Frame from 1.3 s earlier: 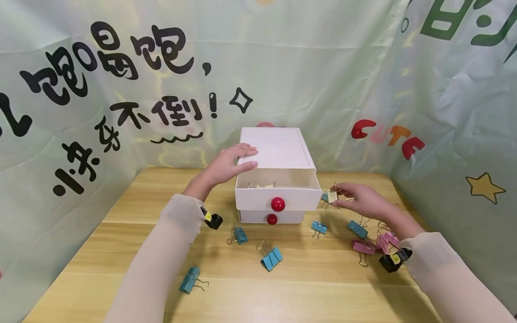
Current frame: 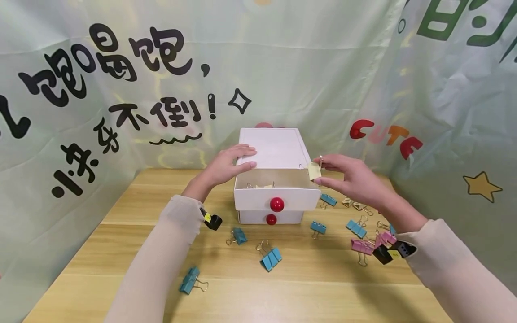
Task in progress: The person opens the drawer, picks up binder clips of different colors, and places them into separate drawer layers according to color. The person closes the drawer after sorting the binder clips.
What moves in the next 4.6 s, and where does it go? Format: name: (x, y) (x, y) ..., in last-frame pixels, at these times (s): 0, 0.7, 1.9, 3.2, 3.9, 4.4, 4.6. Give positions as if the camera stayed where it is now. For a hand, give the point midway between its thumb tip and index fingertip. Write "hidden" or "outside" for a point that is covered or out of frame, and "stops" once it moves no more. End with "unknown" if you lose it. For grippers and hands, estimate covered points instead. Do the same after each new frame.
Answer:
pale yellow binder clip: (314, 170) (300, 179) hidden hidden hidden hidden hidden
right hand: (320, 173) (307, 179) (339, 181) (351, 197) stops

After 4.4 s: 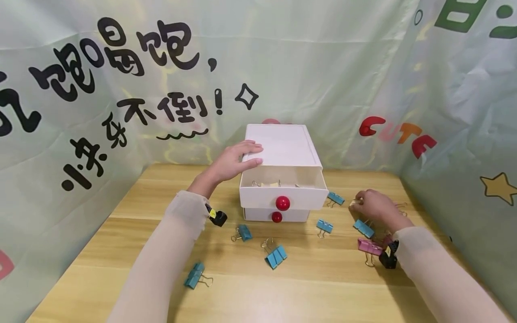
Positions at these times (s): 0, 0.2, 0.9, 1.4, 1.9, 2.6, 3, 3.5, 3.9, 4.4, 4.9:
pale yellow binder clip: (354, 203) (354, 200) (352, 187) (345, 178) (335, 168) (320, 166) (310, 168) (305, 176) (302, 181) stops
right hand: (359, 204) (358, 200) (356, 186) (349, 178) (340, 170) (325, 169) (316, 170) (311, 181) (313, 182) (328, 175) (343, 181)

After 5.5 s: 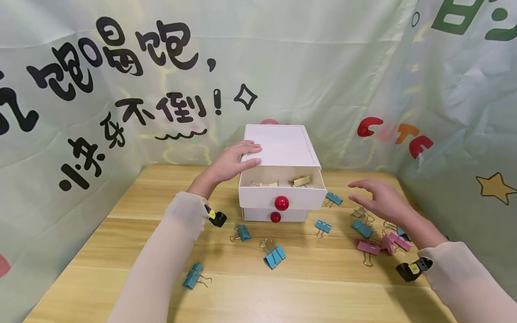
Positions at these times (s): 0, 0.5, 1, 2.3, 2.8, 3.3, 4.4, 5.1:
pale yellow binder clip: (360, 212) (360, 212) (360, 212) (361, 200) (356, 191) (348, 183) (317, 167) (291, 172)
right hand: (355, 192) (363, 199) (364, 205) (368, 203) (362, 194) (353, 187) (327, 171) (298, 176)

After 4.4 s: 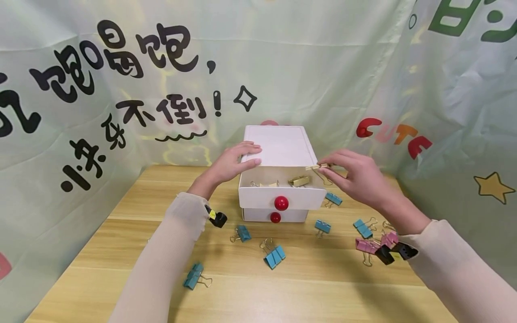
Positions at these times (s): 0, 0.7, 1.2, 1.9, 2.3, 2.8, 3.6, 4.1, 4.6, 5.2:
pale yellow binder clip: (315, 168) (289, 173) (280, 182) (280, 182) (280, 182) (280, 182) (280, 182) (280, 182) (280, 182) hidden
right hand: (325, 172) (297, 177) (296, 174) (316, 174) (317, 188) (299, 210) (290, 210) (285, 204) (285, 196) (285, 185)

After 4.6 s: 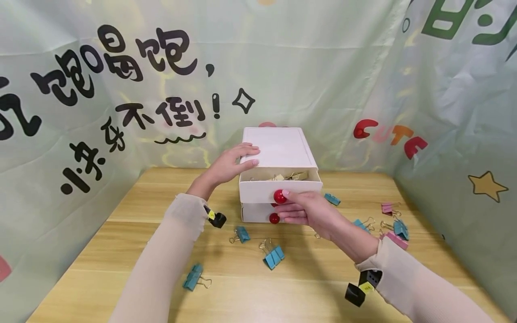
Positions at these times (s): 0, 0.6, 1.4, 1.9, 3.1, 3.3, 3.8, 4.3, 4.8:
right hand: (284, 197) (283, 185) (284, 177) (285, 180) (281, 198) (281, 199) (281, 205) (283, 219) (283, 229)

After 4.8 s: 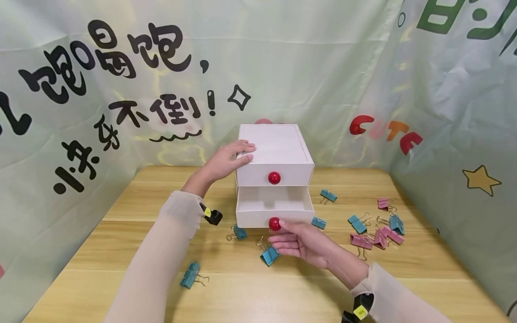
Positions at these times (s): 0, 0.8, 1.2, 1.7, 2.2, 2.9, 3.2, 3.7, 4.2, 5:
pink binder clip: (362, 241) (362, 241) (362, 241) (362, 241) (362, 241) (359, 240) (356, 239) (353, 237) (353, 235) (335, 228)
right hand: (280, 226) (309, 230) (332, 228) (354, 230) (369, 240) (363, 245) (361, 244) (359, 241) (358, 238) (340, 228)

